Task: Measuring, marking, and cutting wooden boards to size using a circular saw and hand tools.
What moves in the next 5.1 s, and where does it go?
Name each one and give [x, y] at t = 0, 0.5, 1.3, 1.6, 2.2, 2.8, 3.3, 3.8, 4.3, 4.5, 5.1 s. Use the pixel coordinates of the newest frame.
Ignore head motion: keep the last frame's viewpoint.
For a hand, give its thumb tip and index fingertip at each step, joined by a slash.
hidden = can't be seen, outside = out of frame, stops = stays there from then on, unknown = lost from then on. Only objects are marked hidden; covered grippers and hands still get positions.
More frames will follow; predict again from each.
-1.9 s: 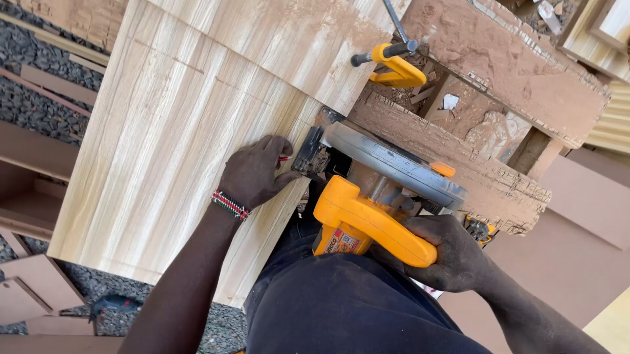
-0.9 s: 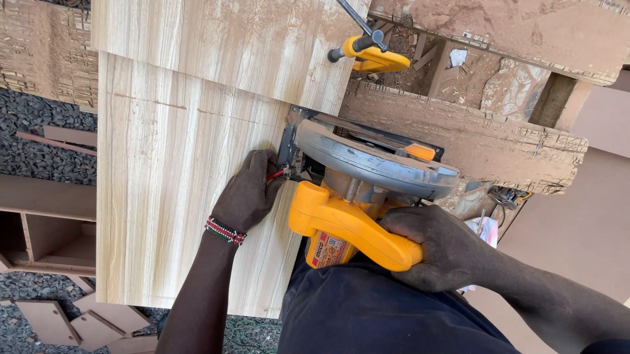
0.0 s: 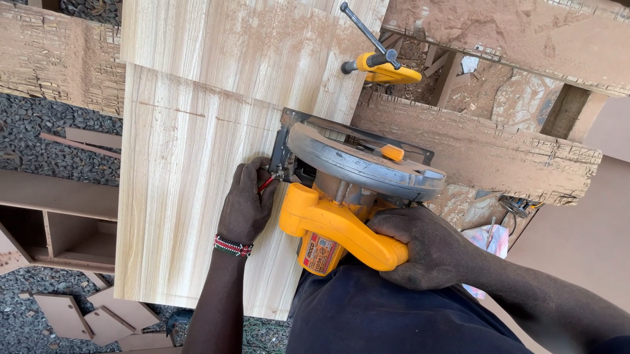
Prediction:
yellow circular saw: [346, 197] [337, 192] [327, 189] [311, 187] [267, 177] [223, 161] [194, 150] [177, 145] [168, 130] [154, 123] [98, 108]
square wood-grain panel: [207, 195] [199, 196] [214, 196] [211, 197] [212, 214] [226, 232] [244, 231] [234, 223] [240, 214] [239, 210] [230, 213]
red pencil: [266, 183] [255, 180] [128, 174] [125, 173] [125, 175] [139, 168] hidden hidden hidden hidden hidden
left hand: [275, 182]/[267, 161] [268, 178]/[255, 154] [155, 151]/[126, 160] [154, 152]/[123, 161] [156, 153]/[126, 162] [169, 169]/[129, 162] [147, 160]/[140, 163] [144, 151]/[144, 161] [141, 134]/[152, 159] [139, 133]/[157, 151] [103, 144]/[113, 155]
right hand: [371, 265]/[372, 251] [365, 265]/[357, 239] [360, 263]/[346, 232] [338, 264]/[324, 230] [286, 247]/[278, 220] [237, 227]/[227, 208] [197, 219]/[195, 203] [179, 214]/[177, 201] [165, 207]/[164, 192] [153, 198]/[149, 185] [88, 191]/[80, 176]

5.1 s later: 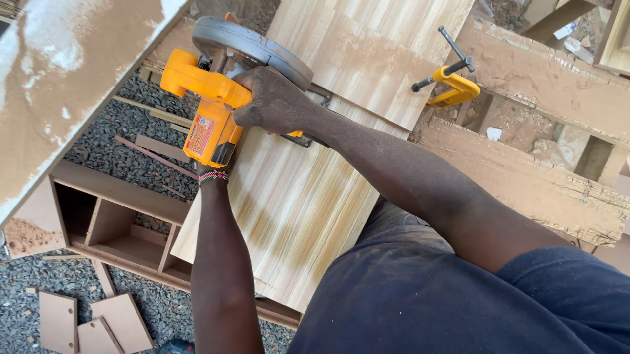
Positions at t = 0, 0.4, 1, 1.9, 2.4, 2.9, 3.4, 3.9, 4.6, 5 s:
yellow circular saw: [231, 87] [236, 121] [536, 156] [579, 138] [587, 148] [587, 148] [587, 148] [587, 148] [587, 148] hidden
square wood-grain panel: [285, 206] [261, 223] [237, 225] [405, 295] [574, 329] outside outside outside outside outside
yellow and black tape measure: hidden hidden hidden hidden hidden hidden outside outside [622, 115] [620, 120]
left hand: [207, 124]/[208, 137] [197, 146]/[198, 157] [137, 214]/[164, 251] [369, 281]/[342, 311] [554, 259]/[516, 275] outside outside outside outside/[628, 112] outside
right hand: [238, 123]/[233, 114] [260, 159]/[257, 130] [605, 201]/[586, 174] [622, 224]/outside outside/[625, 312] outside outside outside outside outside

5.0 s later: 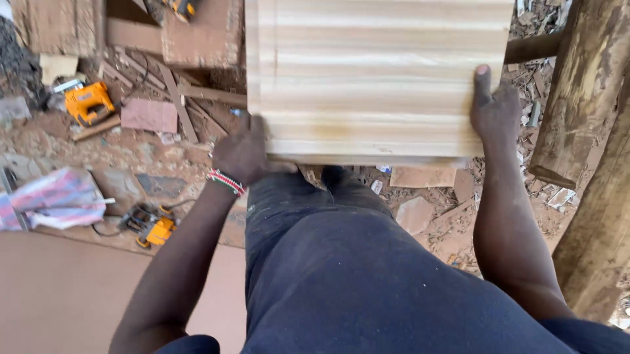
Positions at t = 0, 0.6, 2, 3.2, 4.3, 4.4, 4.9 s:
square wood-grain panel: [379, 69] [359, 90] [356, 88] [369, 61] [375, 63] [373, 67] [369, 76]
square wood-grain panel: [258, 69] [387, 154] [382, 157] hidden hidden hidden hidden
red pencil: hidden [258, 144] [247, 154] [230, 47] [216, 87] [215, 109] [234, 171]
left hand: [298, 172]/[257, 124] [281, 158]/[250, 135] [267, 157]/[237, 155] [253, 53]/[244, 65] [241, 79]/[230, 93] [240, 98]/[228, 116] [255, 155]/[241, 165]
right hand: [482, 66]/[484, 96] [451, 168]/[485, 129] [457, 162]/[470, 146] [475, 70]/[475, 53] [504, 122]/[479, 98] [520, 140]/[476, 114] [492, 187]/[472, 160]

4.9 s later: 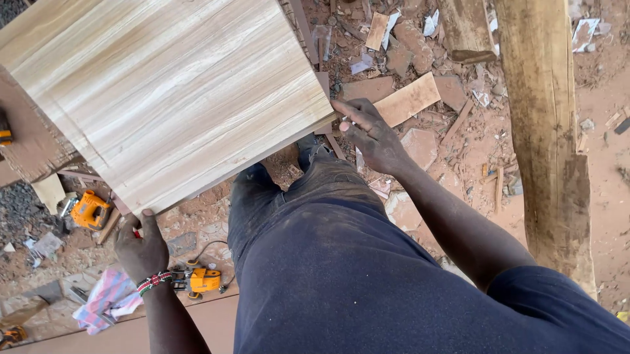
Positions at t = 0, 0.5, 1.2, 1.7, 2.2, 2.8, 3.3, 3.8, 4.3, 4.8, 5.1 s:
square wood-grain panel: [167, 88] [191, 91] [252, 116] [262, 136] [214, 91] [230, 132] [185, 237] [197, 305] [265, 326] [322, 292] [337, 282]
square wood-grain panel: hidden hidden [161, 44] [161, 44] [303, 154] [317, 203] [299, 260] [265, 307] [303, 316] [356, 281] [372, 271]
red pencil: [137, 234] [157, 231] [185, 227] hidden hidden hidden hidden hidden hidden hidden hidden
left hand: [146, 211]/[147, 223] [115, 167]/[130, 176] [180, 207]/[195, 216] [166, 211]/[198, 220] [123, 164]/[133, 167] [157, 220]/[174, 215] [197, 312]/[223, 321] [250, 330]/[256, 320] [303, 332]/[316, 314] [352, 293]/[366, 278] [366, 280]/[376, 261]
right hand: [344, 127]/[333, 102] [272, 61]/[289, 45] [346, 75]/[353, 78] [359, 72]/[370, 70] [316, 49]/[346, 38] [340, 84]/[329, 62] [285, 147]/[268, 159] [213, 314]/[195, 292] [268, 327]/[254, 310] [326, 302]/[312, 287] [347, 290]/[328, 269]

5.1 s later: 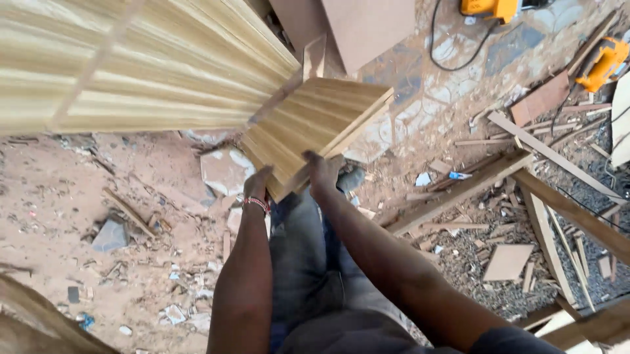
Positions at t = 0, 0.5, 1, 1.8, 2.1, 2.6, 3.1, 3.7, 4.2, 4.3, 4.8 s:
square wood-grain panel: [310, 128] [250, 118] [248, 93] hidden hidden hidden hidden hidden hidden hidden hidden
square wood-grain panel: [282, 189] [257, 123] [224, 84] hidden hidden hidden hidden hidden hidden hidden hidden
red pencil: hidden hidden [235, 155] [523, 102] [579, 165] outside outside hidden hidden hidden outside
left hand: [278, 164]/[267, 173] [196, 156]/[211, 180] [245, 153]/[245, 164] [514, 125]/[518, 120] [569, 174]/[555, 175] outside outside outside outside outside outside
right hand: [305, 150]/[334, 154] [245, 137]/[256, 139] [367, 169]/[367, 169] outside outside/[448, 349] outside outside outside outside outside outside

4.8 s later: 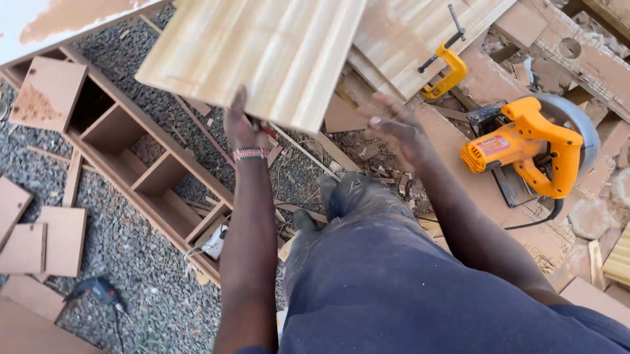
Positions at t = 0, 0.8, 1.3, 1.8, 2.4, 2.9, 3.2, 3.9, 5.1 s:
square wood-grain panel: [261, 44] outside outside outside outside outside outside outside outside
long wood-grain board: [438, 20] [438, 20] [438, 20] [438, 20] [438, 20] [438, 20] [438, 20] [438, 20] [409, 8]
narrow wood-grain guide board: [389, 49] [389, 49] [389, 49] [389, 49] [389, 49] [389, 49] [385, 46] [483, 2] outside
yellow C-clamp: [446, 71] [446, 71] [446, 71] [450, 79] [548, 65] [586, 68] [568, 47] [565, 36] [565, 36]
red pencil: [268, 131] [210, 81] [313, 67] [460, 46] [393, 69] [347, 85] [354, 88] [230, 84] [220, 117]
left hand: [244, 90]/[243, 92] [194, 60]/[208, 67] [414, 83]/[418, 68] [468, 52]/[452, 65] [362, 89]/[351, 96] [369, 83]/[332, 63] [372, 81]/[336, 60] [235, 64]/[235, 84] [201, 80]/[201, 82]
right hand: [373, 121]/[371, 95] [436, 42]/[449, 63] [453, 109]/[463, 69] [430, 101]/[439, 118] [549, 65]/[550, 69] [558, 66]/[562, 55] [556, 61]/[563, 46] [451, 11]/outside [380, 83]/[360, 89]

